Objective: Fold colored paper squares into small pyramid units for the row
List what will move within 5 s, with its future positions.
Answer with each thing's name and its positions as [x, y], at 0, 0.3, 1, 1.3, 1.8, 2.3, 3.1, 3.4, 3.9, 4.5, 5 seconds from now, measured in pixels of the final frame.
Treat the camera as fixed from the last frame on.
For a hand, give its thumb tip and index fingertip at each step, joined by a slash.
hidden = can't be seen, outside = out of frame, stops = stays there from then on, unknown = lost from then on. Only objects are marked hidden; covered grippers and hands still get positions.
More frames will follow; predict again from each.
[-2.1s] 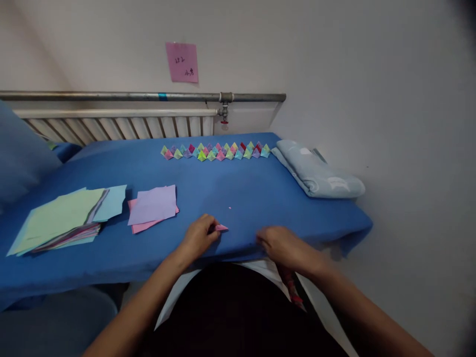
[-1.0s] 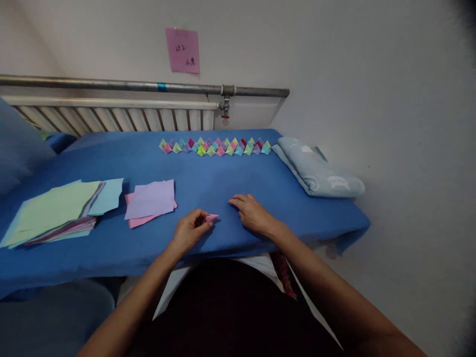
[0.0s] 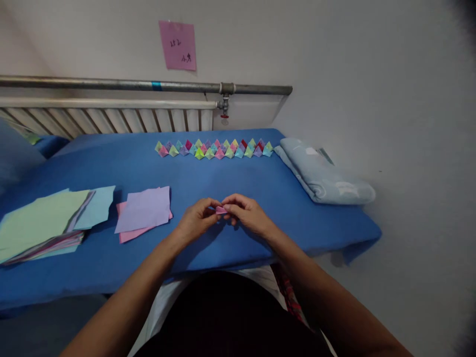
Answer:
pink folded origami unit: [221, 210] [225, 188] [219, 179] [216, 181] [216, 184] [215, 183] [216, 179] [215, 178] [214, 177] [214, 184] [215, 188]
left hand: [224, 216]/[223, 210] [224, 187]/[221, 183] [219, 175]/[216, 178] [216, 179]/[216, 180] [214, 181]/[216, 183] [214, 181]/[214, 184] [213, 177]/[210, 177] [214, 179]/[212, 179] [212, 177]/[211, 175] [210, 180]/[214, 181] [213, 182]/[216, 177]
right hand: [224, 206]/[222, 206] [230, 187]/[227, 185] [221, 173]/[218, 174] [219, 178]/[215, 180] [217, 182]/[214, 185] [217, 183]/[216, 184] [223, 178]/[221, 179] [224, 177]/[221, 178] [223, 178]/[221, 179] [217, 181]/[217, 179] [216, 184]/[215, 189]

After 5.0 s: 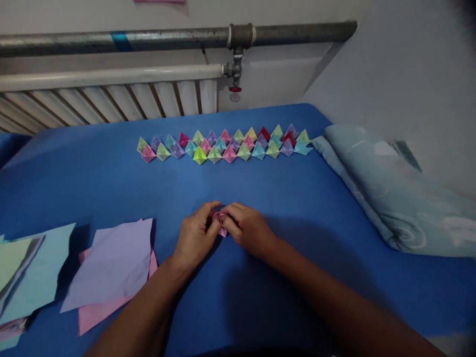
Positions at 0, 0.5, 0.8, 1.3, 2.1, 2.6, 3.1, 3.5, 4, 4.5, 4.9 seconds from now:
pink folded origami unit: [222, 223] [224, 223] [225, 223] [215, 211] [217, 221] [223, 223] [223, 219] [222, 222] [222, 225] stops
left hand: [218, 215]/[222, 204] [218, 217]/[220, 225] [219, 218]/[220, 228] [211, 205]/[213, 210] [215, 214]/[220, 209] [219, 217]/[226, 213] [218, 214]/[224, 212] [218, 214]/[223, 214] [218, 213]/[221, 220] stops
right hand: [222, 216]/[222, 224] [228, 216]/[225, 224] [228, 216]/[224, 222] [224, 223]/[225, 217] [228, 217]/[222, 220] [228, 213]/[223, 212] [230, 213]/[222, 211] [228, 213]/[221, 215] [224, 215]/[219, 217] [226, 213]/[222, 218] [226, 212]/[223, 217]

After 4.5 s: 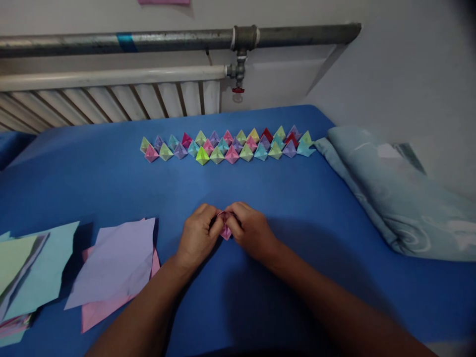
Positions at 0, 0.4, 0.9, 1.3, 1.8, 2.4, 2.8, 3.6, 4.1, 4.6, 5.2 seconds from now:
left hand: [221, 213]/[222, 222] [220, 213]/[221, 220] [219, 212]/[218, 220] [220, 212]/[221, 217] [206, 214]/[216, 214] [214, 225]/[226, 222] [217, 227]/[225, 226] [216, 229]/[227, 228] [223, 232]/[227, 228] [216, 217]/[216, 218] [219, 215]/[217, 218]
right hand: [228, 214]/[224, 218] [229, 213]/[225, 218] [228, 213]/[229, 220] [228, 212]/[231, 221] [243, 213]/[240, 218] [242, 222]/[230, 222] [243, 223]/[230, 223] [244, 224]/[228, 224] [241, 228]/[229, 227] [242, 216]/[237, 220] [237, 214]/[234, 216]

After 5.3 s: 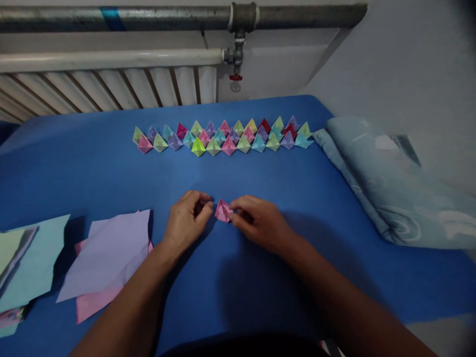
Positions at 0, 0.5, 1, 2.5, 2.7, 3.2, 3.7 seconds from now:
left hand: [210, 203]/[211, 203] [205, 198]/[206, 199] [214, 206]/[217, 203] [219, 210]/[218, 215] [219, 210]/[218, 215] [201, 200]/[205, 200] [234, 236]/[236, 240]
right hand: [231, 213]/[228, 213] [240, 217]/[235, 223] [245, 203]/[231, 198] [229, 210]/[230, 214] [235, 208]/[234, 215] [237, 223]/[235, 229] [231, 218]/[229, 226]

